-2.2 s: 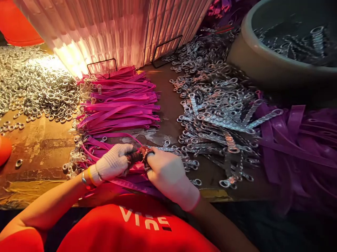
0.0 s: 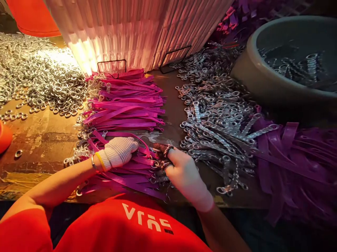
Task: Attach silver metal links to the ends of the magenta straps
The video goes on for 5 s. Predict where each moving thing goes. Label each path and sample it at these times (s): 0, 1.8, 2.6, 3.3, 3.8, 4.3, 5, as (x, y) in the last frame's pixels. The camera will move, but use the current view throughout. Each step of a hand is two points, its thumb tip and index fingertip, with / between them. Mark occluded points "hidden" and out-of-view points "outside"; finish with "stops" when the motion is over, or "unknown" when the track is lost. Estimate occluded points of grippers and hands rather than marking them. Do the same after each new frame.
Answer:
magenta strap: hidden (124, 126) (120, 149) (117, 149) hidden hidden hidden
silver metal link: hidden hidden hidden hidden (222, 162) (144, 158) (154, 168)
left hand: (131, 151)/(135, 150) (149, 123)/(152, 121) (138, 163)/(139, 164) (141, 166)/(141, 169) (138, 145)/(149, 154) (144, 166)/(146, 150) (153, 164)/(140, 174)
right hand: (167, 161)/(151, 148) (175, 159)/(164, 149) (153, 163)/(147, 165) (146, 172)/(144, 171) (221, 162)/(221, 158) (149, 165)/(137, 152) (155, 168)/(143, 153)

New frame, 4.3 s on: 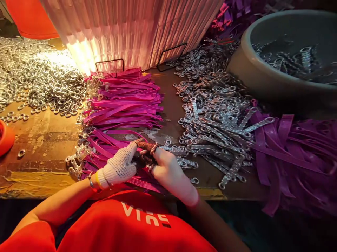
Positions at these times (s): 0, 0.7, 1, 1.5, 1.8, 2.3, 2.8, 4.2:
magenta strap: hidden hidden hidden hidden (122, 124) (136, 134) (121, 147) (118, 152)
silver metal link: (143, 154) (153, 162) (153, 163) (154, 154) hidden hidden hidden hidden
left hand: (143, 162)/(145, 147) (152, 158)/(140, 169) (149, 154)/(141, 164) (150, 142)/(147, 148) (149, 124)/(150, 123) (145, 133)/(141, 140) (145, 146)/(137, 156) (144, 166)/(143, 171)
right hand: (148, 161)/(136, 148) (154, 163)/(141, 148) (154, 163)/(148, 161) (157, 159)/(155, 158) (166, 160)/(161, 159) (165, 159)/(153, 149) (159, 166)/(154, 167) (156, 175)/(153, 173)

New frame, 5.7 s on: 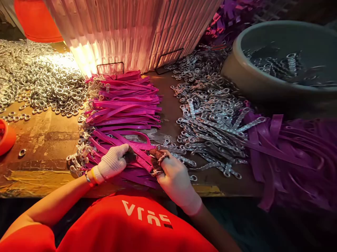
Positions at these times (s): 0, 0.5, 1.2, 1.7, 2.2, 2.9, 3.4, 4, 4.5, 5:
magenta strap: (127, 146) (119, 148) hidden hidden hidden hidden hidden hidden hidden hidden
magenta strap: hidden hidden (122, 128) (121, 137) (118, 145) (123, 141) hidden hidden hidden hidden
silver metal link: hidden hidden hidden hidden hidden hidden (170, 144) (151, 162) (152, 164) hidden
handful of small metal rings: hidden hidden hidden hidden hidden hidden (135, 163) (138, 169) hidden hidden
left hand: (134, 157)/(133, 159) (150, 159)/(142, 165) (150, 124)/(146, 124) (149, 139)/(144, 150) (144, 161)/(142, 168) (146, 164)/(153, 158) (147, 151)/(154, 151) (150, 154)/(150, 160) (150, 156)/(144, 163) unknown
right hand: (158, 165)/(148, 156) (154, 170)/(151, 171) (166, 153)/(159, 144) (163, 161)/(154, 158) (160, 168)/(153, 166) (176, 157)/(176, 153) (174, 143)/(165, 134) (158, 164)/(152, 161) (157, 170)/(155, 170) (173, 157)/(162, 147)

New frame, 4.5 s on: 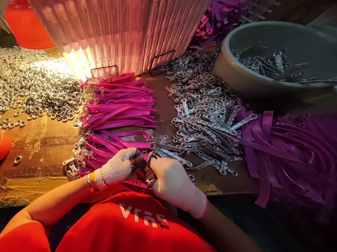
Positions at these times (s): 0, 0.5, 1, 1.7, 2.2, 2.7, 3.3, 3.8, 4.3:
right hand: (153, 173)/(151, 172) (168, 159)/(157, 148) (156, 162)/(150, 162) (153, 166)/(144, 161) (153, 164)/(148, 165) (154, 163)/(146, 161) (155, 159)/(146, 149) (156, 167)/(151, 168) (160, 163)/(159, 163)

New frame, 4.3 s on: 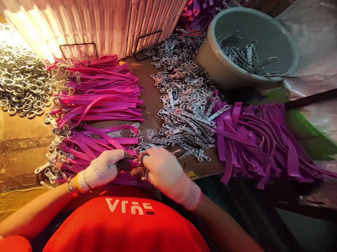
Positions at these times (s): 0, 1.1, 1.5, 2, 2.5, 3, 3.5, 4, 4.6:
magenta strap: hidden hidden hidden hidden (103, 115) (99, 111) (98, 111) (104, 125) (101, 138)
left hand: (126, 162)/(133, 161) (132, 157)/(127, 136) (126, 166)/(127, 167) (143, 153)/(136, 159) (134, 121)/(134, 122) (119, 111)/(123, 107) (118, 111)/(123, 106) unknown
right hand: (147, 160)/(146, 160) (140, 167)/(130, 158) (147, 169)/(141, 169) (152, 162)/(148, 164) (157, 142)/(152, 145) (158, 139)/(151, 130) (157, 146)/(148, 135) (149, 150)/(136, 138) (134, 153)/(132, 154)

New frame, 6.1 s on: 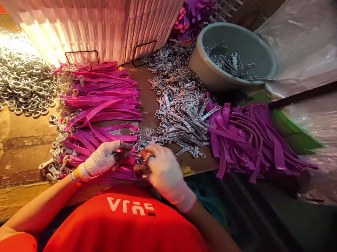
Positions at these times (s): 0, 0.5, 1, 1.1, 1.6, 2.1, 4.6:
silver metal link: hidden (182, 154) (138, 161) (134, 163) (135, 157) (147, 148) hidden
handful of small metal rings: hidden (113, 167) (118, 171) (116, 173) hidden hidden hidden
left hand: (126, 155)/(129, 152) (121, 155)/(128, 147) (130, 161)/(133, 158) (132, 163)/(133, 163) (126, 160)/(125, 160) (133, 122)/(133, 123) (61, 153)/(67, 143)
right hand: (148, 162)/(146, 158) (183, 156)/(177, 154) (147, 161)/(133, 148) (139, 162)/(126, 156) (140, 163)/(137, 166) (152, 147)/(149, 152) (150, 158)/(150, 153)

